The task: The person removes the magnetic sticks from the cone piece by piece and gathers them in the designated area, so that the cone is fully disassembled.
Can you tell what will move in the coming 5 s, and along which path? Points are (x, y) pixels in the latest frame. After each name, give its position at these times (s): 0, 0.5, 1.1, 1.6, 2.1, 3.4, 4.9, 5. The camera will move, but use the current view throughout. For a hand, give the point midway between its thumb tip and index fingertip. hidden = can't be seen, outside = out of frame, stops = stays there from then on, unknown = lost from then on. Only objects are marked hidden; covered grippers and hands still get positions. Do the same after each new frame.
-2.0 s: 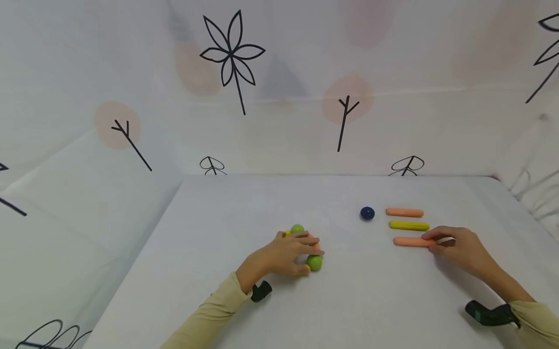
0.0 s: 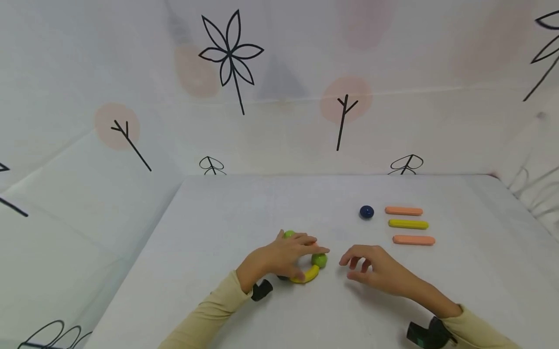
curved yellow magnetic stick: (307, 277) (314, 276) (325, 276) (328, 268) (329, 266) (355, 272) (357, 280) (357, 279)
curved yellow magnetic stick: hidden hidden (296, 296) (306, 297) (308, 294) (315, 285) (322, 283) (322, 282)
dark blue magnetic ball: (283, 277) (293, 281) (319, 292) (327, 287) (329, 283) (337, 276) stops
green magnetic ball: (289, 235) (286, 253) (281, 276) (286, 282) (287, 280) (295, 272) hidden hidden
green magnetic ball: (319, 260) (320, 255) (311, 253) (307, 251) (306, 248) (272, 242) stops
curved pink magnetic stick: (312, 243) hidden hidden (286, 264) (287, 265) (278, 265) (276, 260) (276, 260)
left hand: (326, 268) (330, 261) (323, 254) (319, 255) (317, 251) (285, 244) (338, 282) (338, 282)
right hand: (352, 271) (336, 271) (326, 264) (323, 257) (327, 252) (365, 264) (367, 279) (368, 280)

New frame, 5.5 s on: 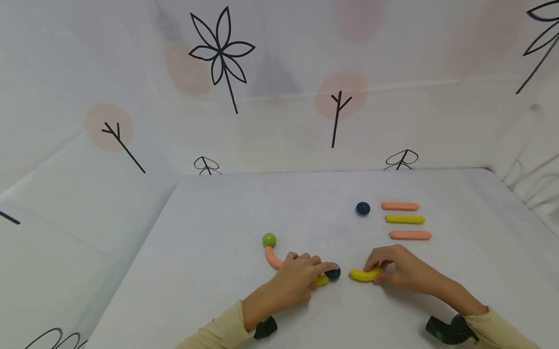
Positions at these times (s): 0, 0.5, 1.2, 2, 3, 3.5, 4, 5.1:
curved yellow magnetic stick: (365, 276) (387, 265) (420, 241) (443, 220) (440, 206) stops
left hand: (335, 280) (334, 279) (335, 280) (335, 280) (335, 280) (335, 280) (335, 280) (316, 282)
right hand: (377, 277) (400, 267) (432, 244) (455, 223) (455, 209) (459, 208) (459, 204) (374, 250)

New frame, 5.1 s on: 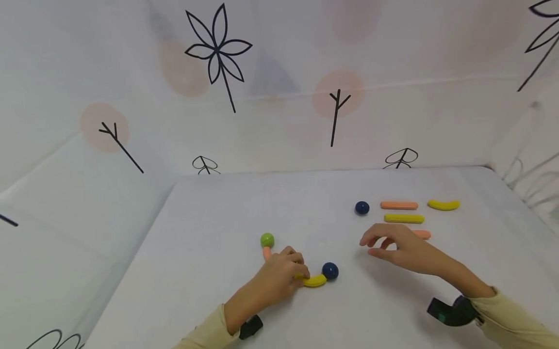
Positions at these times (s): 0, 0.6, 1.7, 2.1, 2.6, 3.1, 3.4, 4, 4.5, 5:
dark blue magnetic ball: (330, 271) (330, 271) (355, 263) (359, 249) (348, 221) (340, 212) (336, 209) (336, 211) stops
right hand: (372, 250) (336, 274) (362, 267) (366, 252) (355, 224) (347, 213) (343, 210) (346, 210) (349, 217) (347, 218)

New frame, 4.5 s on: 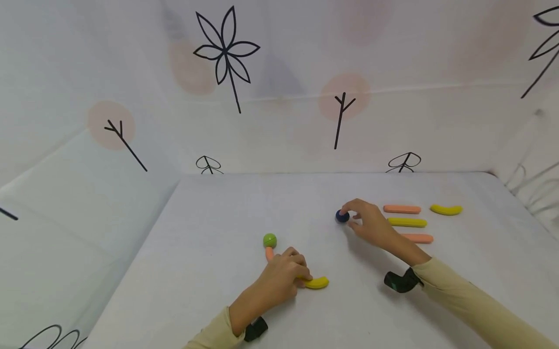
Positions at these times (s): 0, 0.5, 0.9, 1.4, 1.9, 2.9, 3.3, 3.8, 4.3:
curved yellow magnetic stick: (313, 284) (314, 283) (314, 284) (311, 283) (312, 283) (382, 264) (408, 253) (436, 240) (454, 231)
left hand: (316, 282) (316, 283) (316, 283) (305, 277) stops
right hand: (352, 219) (350, 220) (347, 226) (329, 281) (326, 286) (398, 267) (426, 257) (454, 244) (471, 235)

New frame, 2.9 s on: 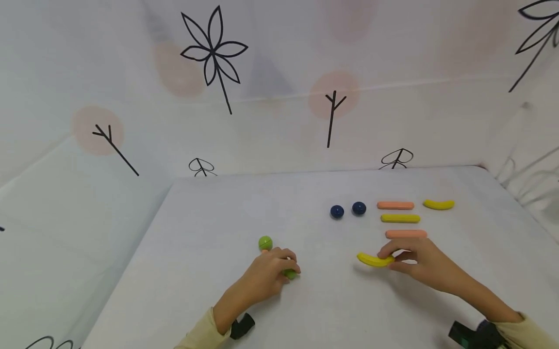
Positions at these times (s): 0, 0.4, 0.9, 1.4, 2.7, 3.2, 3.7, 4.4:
curved yellow magnetic stick: (376, 262) (402, 250) (429, 236) (447, 227) (442, 220) stops
left hand: (300, 277) (301, 278) (301, 278) (301, 278) (294, 267) (284, 269) stops
right hand: (392, 264) (419, 253) (447, 239) (464, 229) (446, 220) (388, 237) (335, 260) (297, 268)

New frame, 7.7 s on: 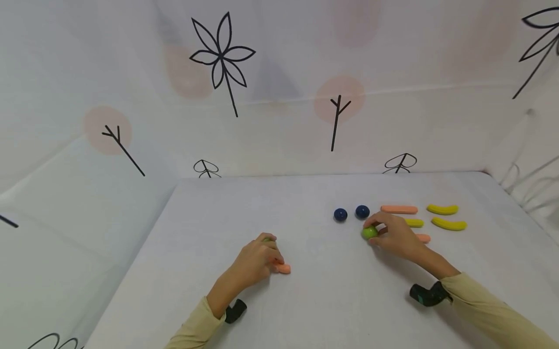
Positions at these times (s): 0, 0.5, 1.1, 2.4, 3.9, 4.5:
green magnetic ball: (267, 241) (274, 248) (292, 263) (287, 264) (307, 250) (328, 239)
curved pink magnetic stick: (280, 269) (281, 273) (285, 281) (296, 285) (359, 259) (402, 247)
left hand: (287, 268) (292, 275) (297, 287) (299, 269) (319, 254) (340, 242)
right hand: (376, 236) (376, 234) (333, 256) (312, 295) (379, 261) (420, 248)

